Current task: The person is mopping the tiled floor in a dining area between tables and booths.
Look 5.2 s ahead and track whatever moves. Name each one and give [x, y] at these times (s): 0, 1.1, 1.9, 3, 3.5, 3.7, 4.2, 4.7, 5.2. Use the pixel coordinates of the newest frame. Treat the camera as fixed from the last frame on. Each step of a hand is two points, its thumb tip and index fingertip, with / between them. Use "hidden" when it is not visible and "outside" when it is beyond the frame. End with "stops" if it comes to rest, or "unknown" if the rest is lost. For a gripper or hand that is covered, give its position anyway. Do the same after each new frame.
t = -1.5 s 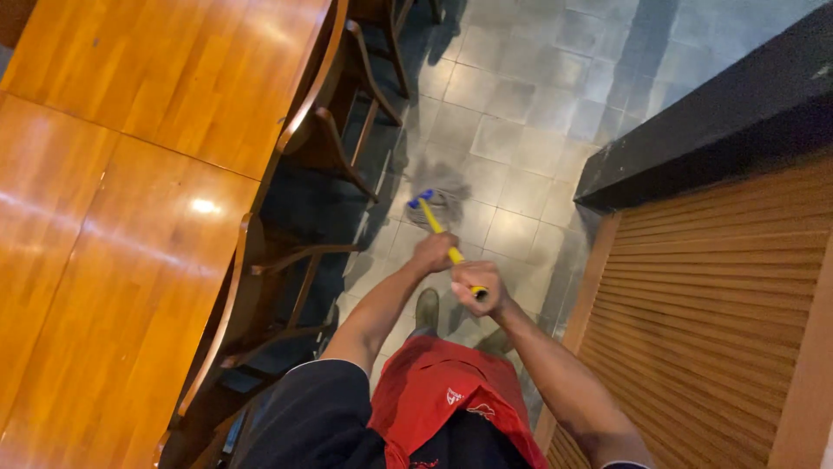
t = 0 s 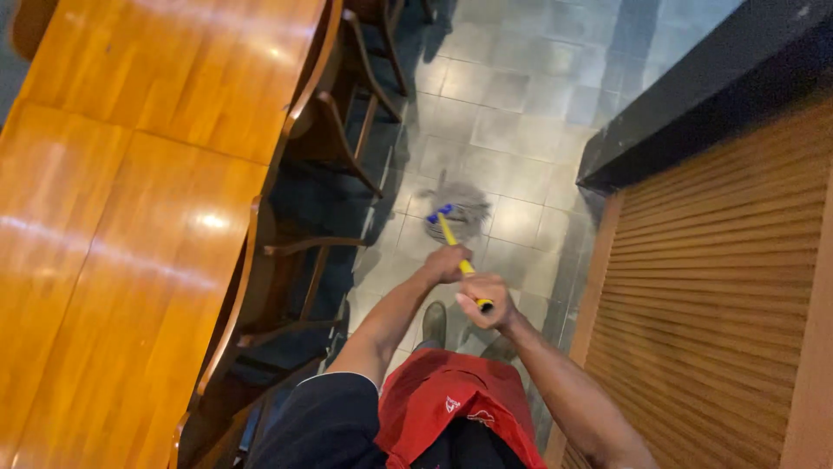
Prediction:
string mop with yellow handle: [449, 234] [597, 336] [400, 293] [482, 346] [400, 344] [450, 353] [602, 413] [452, 390] [381, 382]
left hand: [468, 275]/[466, 264] [588, 369]/[593, 359] [433, 312]/[432, 304] [506, 370]/[496, 360] [435, 354]/[434, 347] [484, 369]/[483, 361] [613, 442]/[604, 427] [475, 407]/[472, 393] [418, 385]/[417, 371]
right hand: [461, 292]/[480, 303] [591, 410]/[616, 426] [444, 364]/[458, 367] [479, 433]/[497, 446] [439, 441]/[463, 439] [516, 457]/[541, 463] outside outside outside

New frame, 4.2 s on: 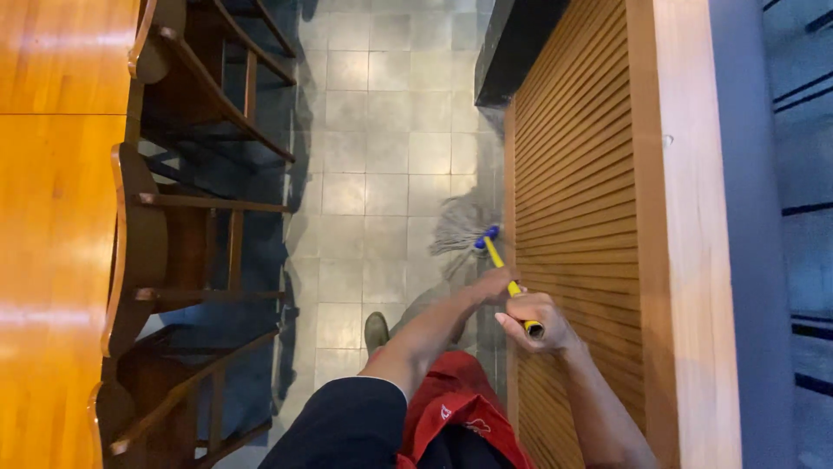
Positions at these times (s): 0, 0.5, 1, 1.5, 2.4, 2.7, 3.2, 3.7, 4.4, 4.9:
string mop with yellow handle: [496, 257] [355, 273] [298, 298] [464, 308] [249, 333] [309, 333] [478, 360] [343, 380] [364, 389] [481, 437]
left hand: [525, 293]/[517, 286] [398, 300]/[394, 290] [352, 308]/[348, 297] [510, 333]/[509, 315] [309, 336]/[307, 327] [368, 339]/[365, 330] [509, 382]/[504, 371] [378, 390]/[380, 372] [419, 392]/[416, 379] [506, 449]/[507, 434]
right hand: [500, 318]/[524, 326] [354, 340]/[374, 346] [348, 340]/[366, 339] [513, 375]/[538, 386] [265, 408]/[286, 404] [355, 409]/[377, 407] [466, 464]/outside outside outside outside

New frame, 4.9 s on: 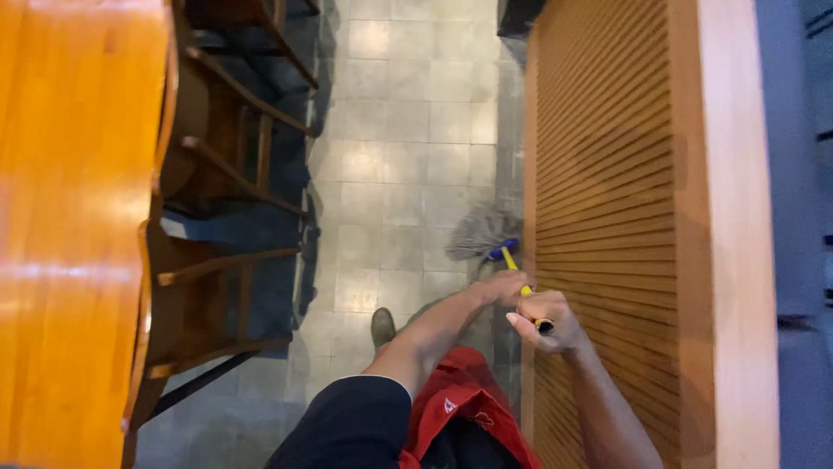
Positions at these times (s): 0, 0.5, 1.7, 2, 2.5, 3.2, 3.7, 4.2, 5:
string mop with yellow handle: [512, 263] [343, 262] [495, 321] [364, 324] [303, 351] [510, 375] [291, 390] [328, 401] [413, 435]
left hand: [529, 303]/[531, 293] [382, 294]/[380, 280] [509, 356]/[515, 343] [407, 349]/[407, 332] [359, 348]/[355, 342] [524, 392]/[527, 376] [345, 386]/[345, 376] [385, 391]/[382, 381] [447, 440]/[445, 426]
right hand: [513, 317]/[535, 326] [334, 323]/[355, 326] [486, 397]/[504, 410] [358, 410]/[379, 417] [356, 418]/[375, 415] outside outside outside outside

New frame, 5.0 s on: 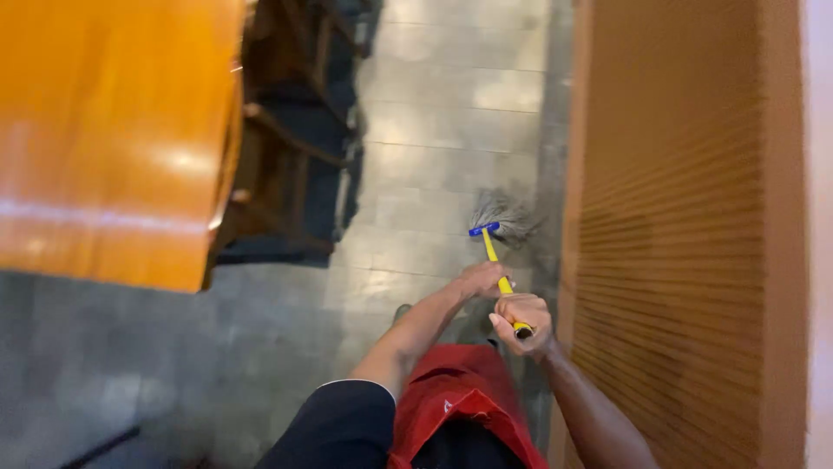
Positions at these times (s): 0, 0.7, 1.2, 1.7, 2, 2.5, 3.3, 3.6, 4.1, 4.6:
string mop with yellow handle: [492, 253] [361, 262] [550, 301] [426, 311] [318, 338] [461, 351] [368, 404] [272, 409] [426, 424] outside
left hand: [510, 291]/[506, 282] [404, 286]/[401, 278] [566, 328]/[555, 324] [460, 339]/[454, 332] [368, 344]/[367, 334] [497, 362]/[489, 356] [415, 408]/[409, 395] [331, 389]/[328, 381] [470, 414]/[466, 404] outside/[511, 468]
right hand: [494, 313]/[514, 327] [409, 329]/[428, 332] [552, 384]/[576, 394] [421, 409]/[443, 414] [355, 413]/[375, 411] [515, 466]/outside outside outside outside outside

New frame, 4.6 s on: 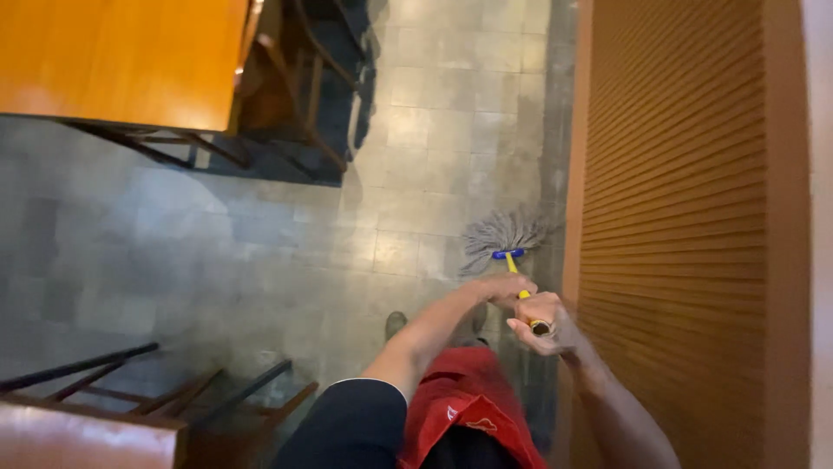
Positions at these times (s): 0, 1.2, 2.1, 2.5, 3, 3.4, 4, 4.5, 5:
string mop with yellow handle: [514, 271] [457, 292] [297, 327] [295, 336] [504, 376] [443, 392] [260, 392] [441, 406] [470, 458]
left hand: [527, 308]/[530, 300] [503, 307]/[490, 304] [345, 341]/[340, 332] [350, 341]/[346, 330] [541, 393]/[532, 385] [460, 414]/[466, 399] [321, 389]/[316, 379] [492, 407]/[474, 403] outside/[494, 457]
right hand: [512, 322]/[532, 327] [500, 352]/[518, 363] [289, 396]/[308, 398] [335, 402]/[354, 405] outside outside outside outside outside

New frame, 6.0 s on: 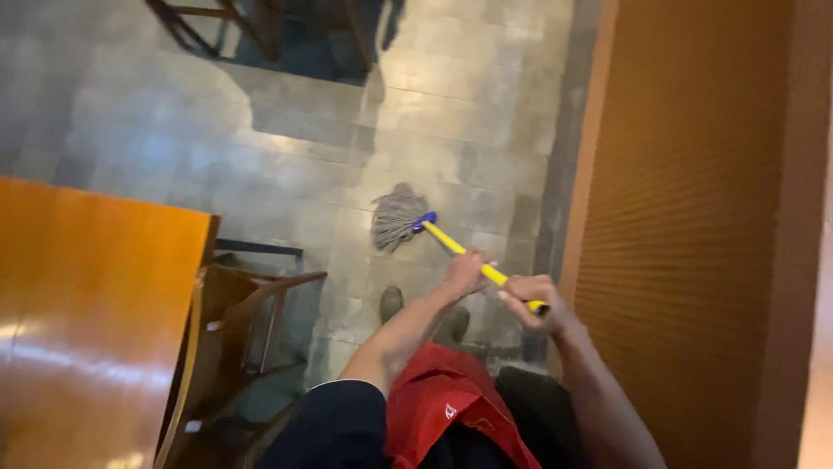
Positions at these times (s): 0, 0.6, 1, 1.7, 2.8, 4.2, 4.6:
string mop with yellow handle: [453, 245] [498, 282] [335, 274] [491, 299] [300, 329] [248, 447] [323, 456]
left hand: [489, 279]/[492, 262] [507, 316]/[508, 307] [374, 299]/[370, 290] [520, 322]/[513, 312] [350, 340]/[345, 334] [306, 447]/[301, 432] [379, 446]/[373, 439]
right hand: [503, 294]/[523, 304] [475, 333]/[488, 352] [328, 347]/[349, 355] [511, 366]/[531, 377] [294, 427]/[316, 429] outside outside

